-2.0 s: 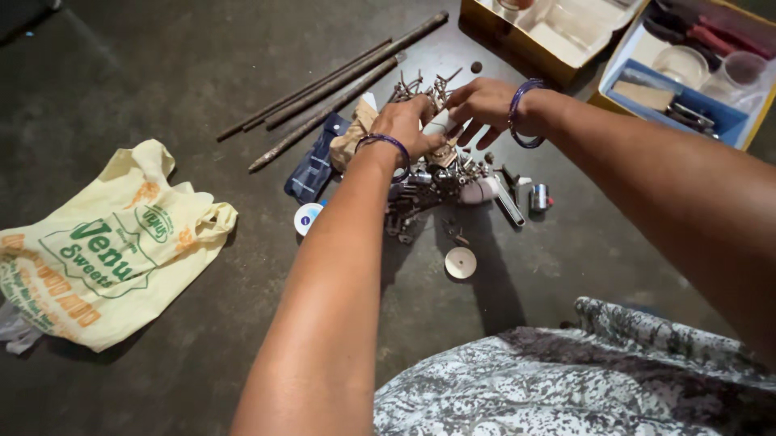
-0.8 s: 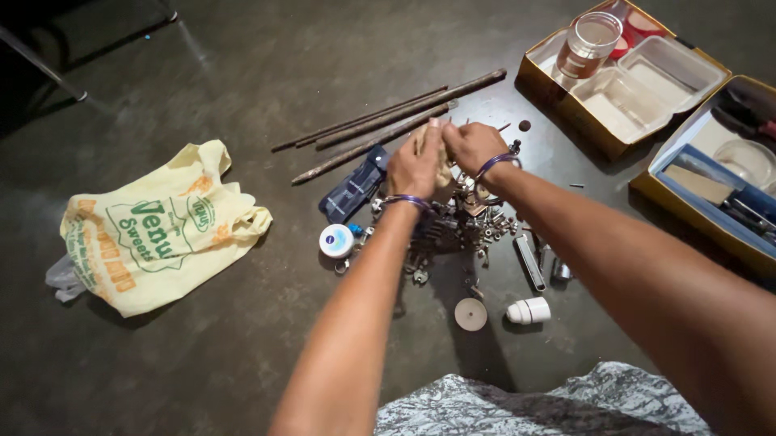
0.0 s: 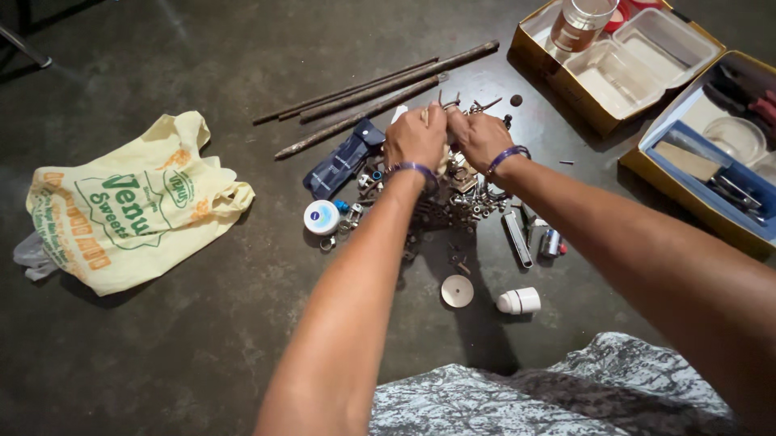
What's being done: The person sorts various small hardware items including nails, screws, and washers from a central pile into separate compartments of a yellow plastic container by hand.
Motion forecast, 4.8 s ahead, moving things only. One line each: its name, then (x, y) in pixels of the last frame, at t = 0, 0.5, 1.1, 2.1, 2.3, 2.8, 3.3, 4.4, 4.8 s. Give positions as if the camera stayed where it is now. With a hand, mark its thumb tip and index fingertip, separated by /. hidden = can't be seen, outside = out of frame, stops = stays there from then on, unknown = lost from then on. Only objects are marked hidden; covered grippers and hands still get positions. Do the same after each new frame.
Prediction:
beige cloth rag: (444, 155) (434, 153) (424, 151) (410, 142) (416, 132) (459, 139) (449, 139) (418, 144) (444, 129)
small white plug with thin wire: hidden hidden hidden hidden (438, 120) hidden hidden (447, 91) (454, 90)
left hand: (435, 105)/(436, 125) (438, 109)/(430, 124) (414, 112)/(420, 132) (378, 109)/(393, 125) (384, 96)/(405, 112) (450, 90)/(448, 108) (444, 88)/(453, 118) (396, 107)/(411, 122) (418, 84)/(436, 97)
right hand: (451, 107)/(462, 143) (446, 119)/(452, 156) (435, 115)/(445, 133) (454, 88)/(447, 91) (432, 134)/(443, 110) (463, 94)/(460, 103) (464, 92)/(462, 76) (447, 108)/(441, 78) (443, 112)/(445, 83)

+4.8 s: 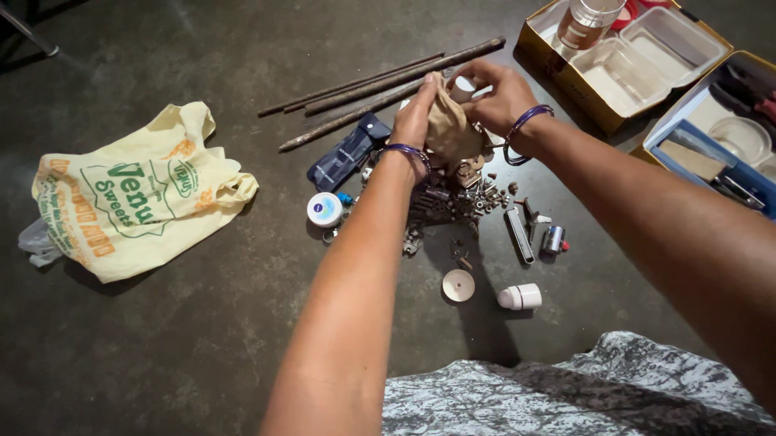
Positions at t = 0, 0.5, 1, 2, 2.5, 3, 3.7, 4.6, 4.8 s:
beige cloth rag: (451, 128) (437, 107) (462, 118) (507, 137) (535, 169) stops
small white plug with thin wire: (462, 88) hidden hidden (536, 105) (584, 79) (578, 54) (601, 26) (617, 8) (622, 12)
left hand: (427, 82)/(444, 96) (441, 76)/(437, 91) (459, 86)/(454, 104) (506, 99)/(496, 103) (552, 116)/(548, 88) (568, 100)/(556, 86) (572, 78)/(559, 60) (595, 7)/(581, 2) (598, 8)/outside
right hand: (451, 110)/(454, 82) (467, 97)/(460, 91) (472, 98)/(483, 101) (532, 101)/(541, 85) (590, 66)/(598, 57) (595, 17)/(589, 30) outside/(615, 2) (616, 20)/(614, 8) (630, 19)/(623, 24)

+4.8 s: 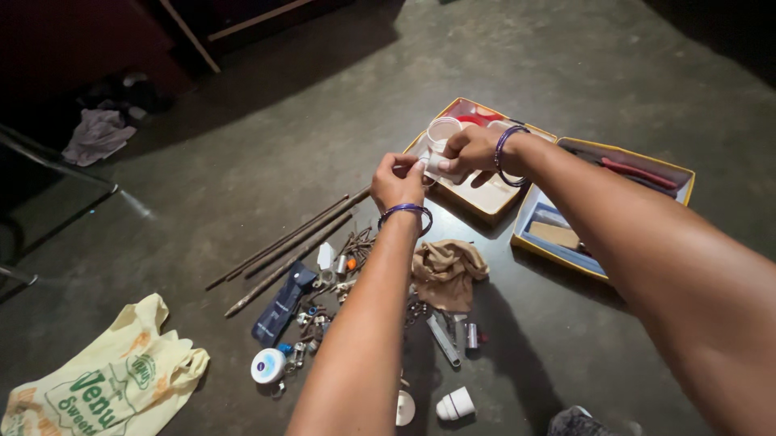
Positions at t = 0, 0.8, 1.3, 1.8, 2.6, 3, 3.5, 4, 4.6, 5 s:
small white plug with thin wire: (436, 162) (459, 144) (473, 117) (461, 97) (452, 130) (453, 125) (456, 127) hidden hidden hidden
left hand: (420, 164)/(413, 160) (466, 160)/(459, 162) (469, 118)/(462, 113) (454, 98)/(442, 98) (439, 111)/(441, 98) (447, 122)/(447, 114) (448, 126)/(451, 114) (436, 129)/(446, 119) (448, 179)/(456, 174) (515, 185)/(522, 182)
right hand: (440, 168)/(443, 167) (456, 147)/(473, 145) (463, 130)/(474, 108) (459, 103)/(455, 88) (458, 128)/(462, 118) (458, 128)/(457, 116) (466, 131)/(461, 116) (450, 128)/(444, 120) (449, 181)/(455, 166) (524, 198)/(525, 175)

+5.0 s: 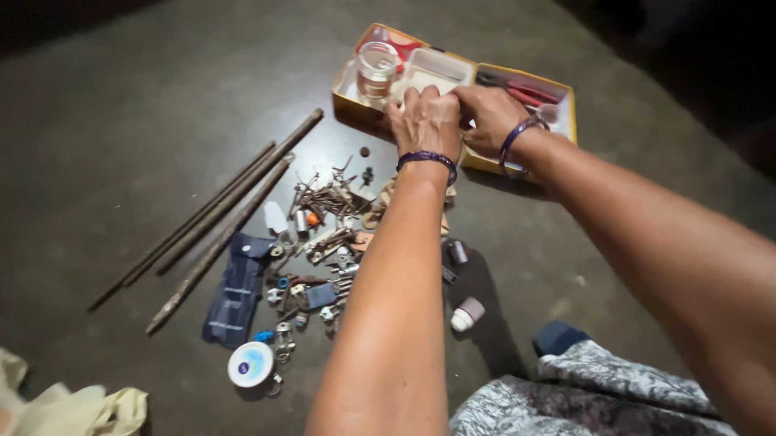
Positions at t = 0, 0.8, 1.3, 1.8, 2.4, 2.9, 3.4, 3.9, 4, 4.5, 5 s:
white bulb holder with domed end: (467, 315) (467, 315) (467, 315) (467, 315) (467, 315) (467, 315) (467, 315) (467, 315) (467, 315) (467, 315) (462, 361)
left hand: (446, 114)/(450, 110) (523, 125)/(525, 125) (558, 133)/(555, 129) (561, 128)/(561, 130) (488, 170)/(489, 169) (431, 232)/(434, 227) (370, 296)/(380, 286) (381, 315)/(385, 302) (382, 318)/(386, 305) (381, 313)/(388, 304) (380, 276)/(389, 266)
right hand: (453, 128)/(450, 104) (532, 146)/(531, 138) (553, 154)/(553, 142) (561, 153)/(565, 142) (495, 183)/(501, 174) (447, 230)/(440, 224) (409, 284)/(402, 268) (428, 311)/(417, 299) (431, 319)/(420, 302) (449, 349)/(417, 322) (432, 348)/(420, 332)

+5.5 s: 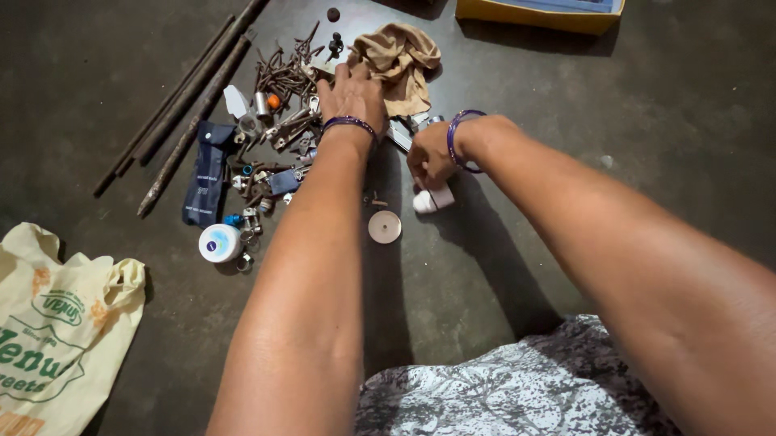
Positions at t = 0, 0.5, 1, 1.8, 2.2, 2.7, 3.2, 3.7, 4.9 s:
beige cloth rag: (398, 63) (400, 77) (415, 80) (441, 83) (434, 76) (433, 73) (440, 106) (428, 97) (425, 112)
white bulb holder with domed end: (433, 199) (477, 220) (531, 210) (574, 201) (506, 115) (495, 78) (461, 46) (470, 26) hidden
left hand: (371, 102)/(376, 85) (394, 102)/(380, 64) (430, 89)/(426, 71) (432, 79)/(417, 58) (433, 95)/(409, 55) (431, 59)/(406, 52) (422, 16)/(427, 35) (395, 56)/(391, 42) (401, 36)/(405, 61)
right hand: (438, 194)/(424, 186) (443, 204)/(432, 182) (497, 190)/(510, 170) (553, 189)/(539, 177) (484, 130)/(488, 113) (478, 65)/(486, 76) (445, 48)/(440, 56) (471, 19)/(459, 36) (429, 46)/(424, 52)

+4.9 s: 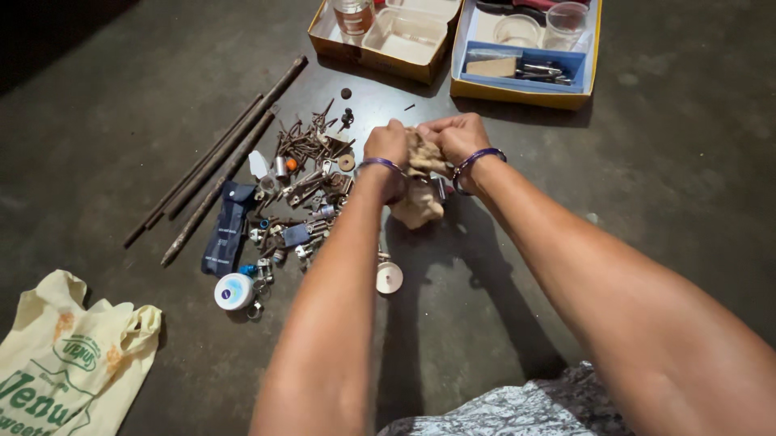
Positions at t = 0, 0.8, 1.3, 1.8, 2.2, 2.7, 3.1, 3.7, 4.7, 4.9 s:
beige cloth rag: (420, 179) (424, 129) (415, 157) (423, 154) (448, 173) (427, 183) (435, 177) (438, 187) (435, 186) (436, 193)
white bulb holder with domed end: hidden (442, 124) (447, 124) (448, 127) (462, 119) (450, 120) (450, 125) (449, 115) (448, 135) (456, 144)
left hand: (395, 117)/(401, 136) (419, 104)/(399, 106) (400, 126)/(384, 115) (411, 103)/(391, 100) (459, 138)/(451, 127) (430, 121)/(418, 121) (433, 116)/(431, 113) (430, 130)/(430, 108) (439, 133)/(432, 127) (442, 138)/(438, 128)
right hand: (418, 126)/(415, 130) (442, 108)/(445, 124) (458, 96)/(452, 117) (455, 100)/(446, 117) (466, 99)/(457, 115) (455, 93)/(453, 115) (454, 98)/(450, 117) (453, 90)/(448, 109) (443, 107)/(447, 130) (443, 116)/(446, 138)

